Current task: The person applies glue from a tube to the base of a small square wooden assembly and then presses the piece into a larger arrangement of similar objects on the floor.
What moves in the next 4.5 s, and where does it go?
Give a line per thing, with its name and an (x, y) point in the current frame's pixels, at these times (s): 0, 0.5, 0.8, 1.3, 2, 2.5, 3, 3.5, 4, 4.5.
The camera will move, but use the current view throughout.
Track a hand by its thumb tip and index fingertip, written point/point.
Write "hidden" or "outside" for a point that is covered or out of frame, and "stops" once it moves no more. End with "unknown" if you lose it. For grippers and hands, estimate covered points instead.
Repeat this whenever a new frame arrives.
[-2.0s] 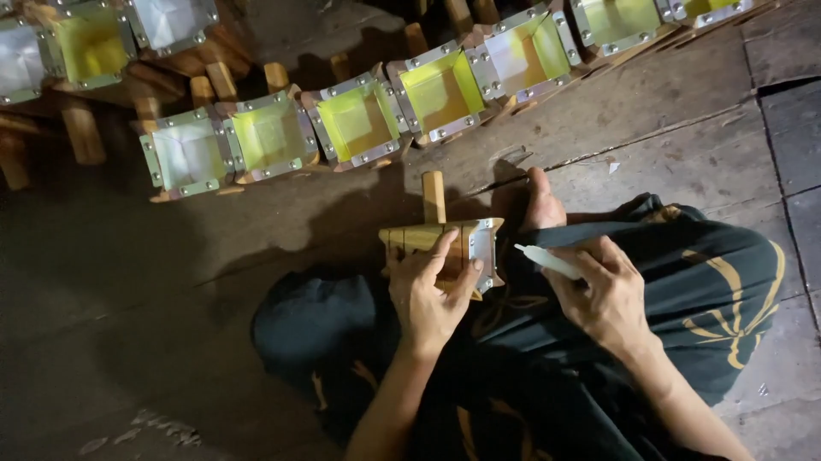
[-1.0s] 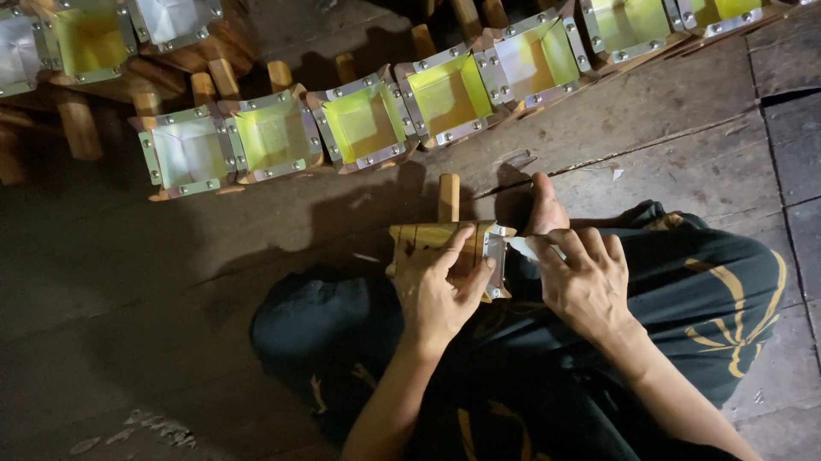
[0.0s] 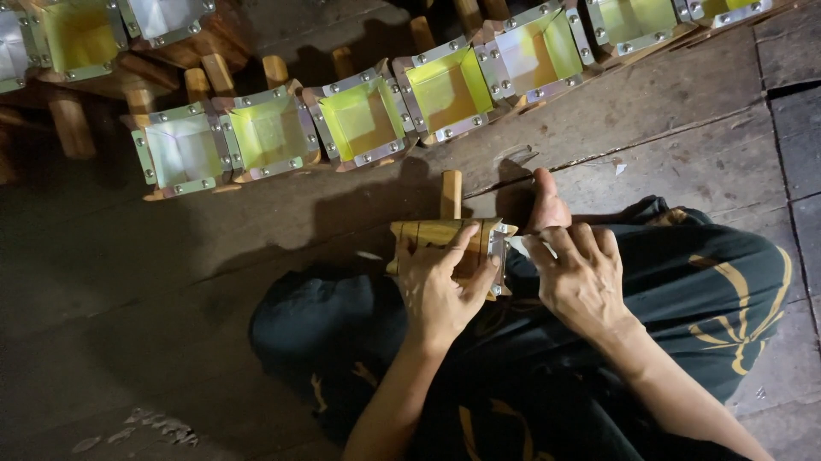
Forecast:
white glue tube: (526, 247) (582, 240) (559, 253) (549, 249) (545, 248) (607, 227) (590, 244) (594, 243) (607, 237) (610, 236)
square wooden box with handle and metal rim: (454, 255) (472, 246) (481, 246) (476, 246) (475, 244) (501, 252) (497, 277) (503, 279) (501, 279) (495, 272)
left hand: (497, 258)/(476, 224) (497, 229)/(474, 200) (509, 219)/(487, 195) (510, 222)/(487, 199) (518, 222)/(489, 198) (527, 207)/(504, 189) (534, 227)/(516, 228) (552, 223)/(522, 232) (534, 220)/(507, 236) (530, 215)/(511, 231)
right hand: (542, 248)/(532, 248) (586, 242)/(585, 233) (562, 259)/(564, 248) (555, 251)/(554, 245) (554, 246)/(553, 251) (605, 238)/(618, 217) (602, 249)/(601, 242) (603, 247)/(607, 242) (627, 233)/(617, 244) (614, 235)/(618, 233)

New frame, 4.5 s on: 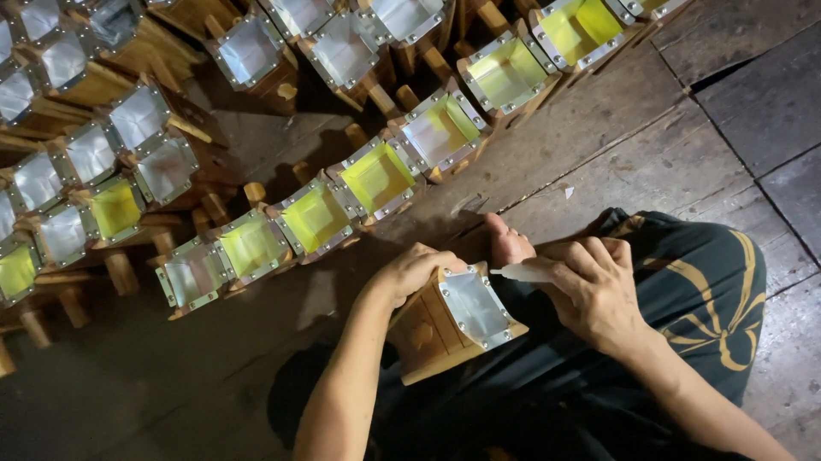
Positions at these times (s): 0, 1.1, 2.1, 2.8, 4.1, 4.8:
white glue tube: (529, 273) (497, 276) (533, 263) (516, 319) (439, 368) (434, 365)
square wooden box with handle and metal rim: (453, 321) (447, 321) (444, 318) (397, 314) (381, 313) (369, 314)
left hand: (468, 266)/(464, 281) (451, 265)/(456, 267) (412, 266)/(428, 264) (410, 374)/(352, 349) (405, 383)/(346, 368) (408, 372)/(352, 376)
right hand: (532, 271)/(534, 269) (511, 272)/(509, 279) (535, 275)/(540, 260) (519, 337)/(527, 313) (466, 367)/(441, 355) (466, 365)/(438, 353)

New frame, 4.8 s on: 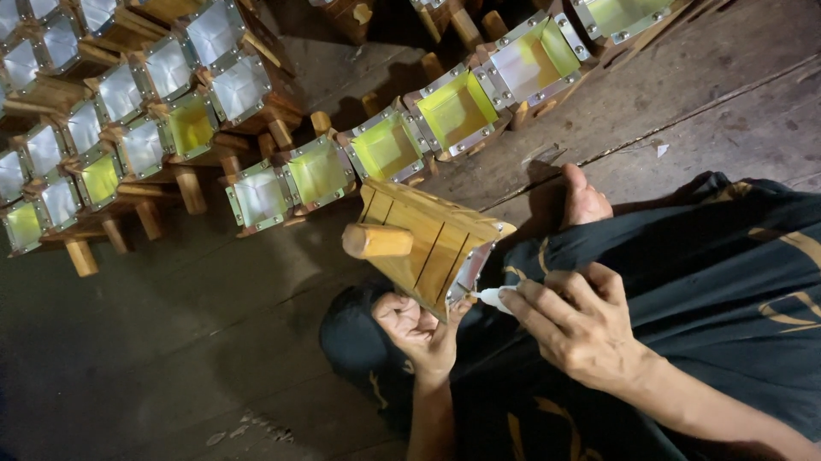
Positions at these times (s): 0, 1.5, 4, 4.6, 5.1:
white glue tube: (499, 300) (530, 257) (611, 162) stops
square wooden box with handle and metal rim: (431, 246) (434, 253) hidden hidden (418, 122)
left hand: (465, 308)/(408, 304) (500, 306)/(446, 317) (486, 268)/(474, 225) (464, 284)/(484, 247) (363, 219)/(359, 204)
right hand: (534, 304)/(506, 287) (535, 263)/(540, 253) unknown

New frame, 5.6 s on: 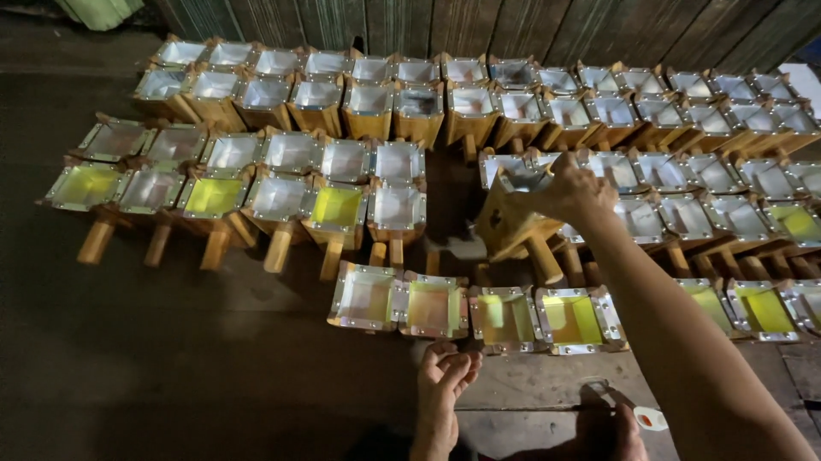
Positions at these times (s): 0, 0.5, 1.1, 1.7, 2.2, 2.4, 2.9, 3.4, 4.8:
square wooden box with handle and metal rim: (398, 214) (398, 214) (398, 214) (398, 214) (403, 200) (413, 183) (572, 437) (559, 424) (583, 429)
left hand: (468, 357)/(456, 349) (474, 357)/(461, 348) (479, 358)/(466, 349) (487, 361)/(474, 354) (495, 362)/(479, 360) (507, 378)/(486, 377) (484, 402)/(478, 404) (535, 428)/(502, 392) outside/(526, 446)
right hand: (507, 201)/(548, 159) (491, 215)/(551, 181) (488, 222)/(542, 186) (430, 195)/(467, 225) (434, 199)/(442, 210) (446, 187)/(460, 194) (603, 420)/(612, 421) (577, 429)/(580, 409) (639, 416)/(645, 424)

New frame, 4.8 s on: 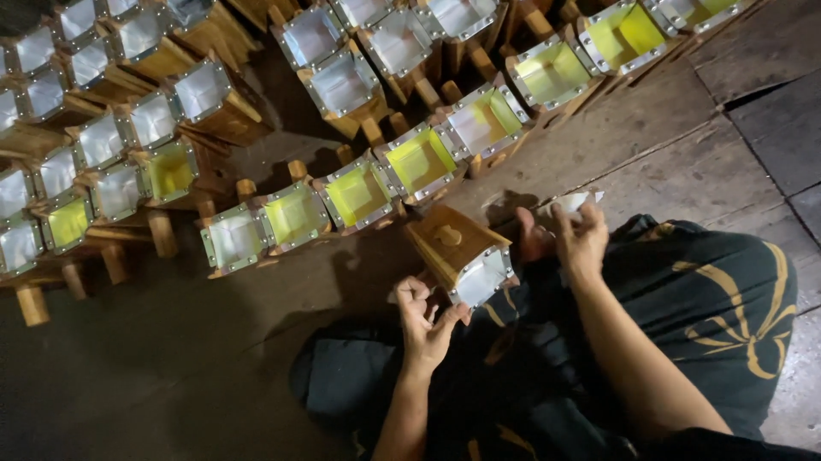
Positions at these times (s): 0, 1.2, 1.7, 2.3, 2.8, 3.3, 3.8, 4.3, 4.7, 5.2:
white glue tube: (572, 204) (504, 319) (501, 317) (512, 309) (538, 283) (527, 279) (530, 285) (536, 300) (505, 316) (500, 319)
right hand: (555, 209)/(566, 213) (500, 325)/(502, 302) (497, 324)/(497, 303) (510, 323)/(512, 297) (537, 290)/(535, 275) (528, 283)/(526, 274) (533, 289)/(532, 277) (536, 311)/(533, 292) (503, 324)/(502, 302) (499, 321)/(498, 304)

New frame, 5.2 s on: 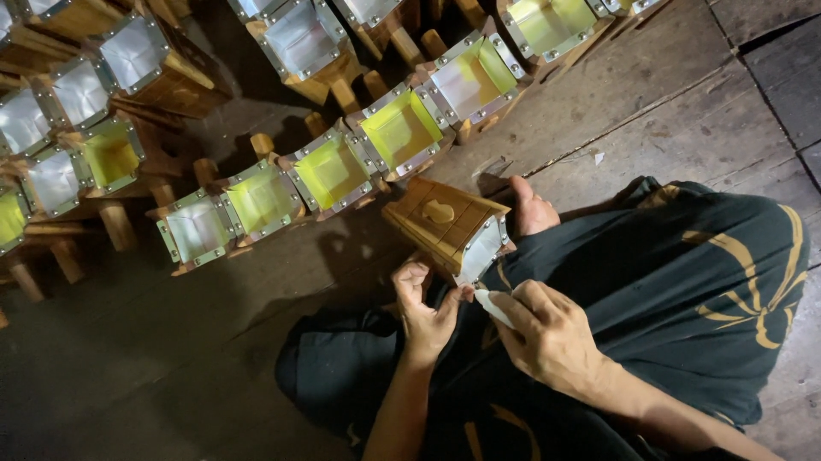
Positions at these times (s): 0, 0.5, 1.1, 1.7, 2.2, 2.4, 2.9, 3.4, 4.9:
white glue tube: (495, 307) (536, 268) (572, 227) (515, 218) (495, 217) (492, 216) (481, 213) (478, 211) (509, 258)
square wooden box with handle and metal rim: (449, 229) (446, 232) (463, 277) (454, 265) (444, 262) (445, 262) (445, 258) (446, 259) (446, 266)
left hand: (466, 289)/(426, 271) (459, 285)/(416, 266) (438, 249)/(434, 221) (457, 209)/(457, 221) (451, 215)/(440, 234) (463, 211)/(451, 233) (460, 209)/(455, 230) (455, 213)/(455, 228) (454, 218)/(443, 245)
right hand: (493, 308)/(492, 291) (538, 281)/(540, 261) (576, 240)/(583, 217) (537, 218)/(528, 217) (512, 212)/(503, 216) (510, 206)/(499, 214) (500, 203)/(483, 210) (486, 206)/(482, 208) (523, 262)/(521, 259)

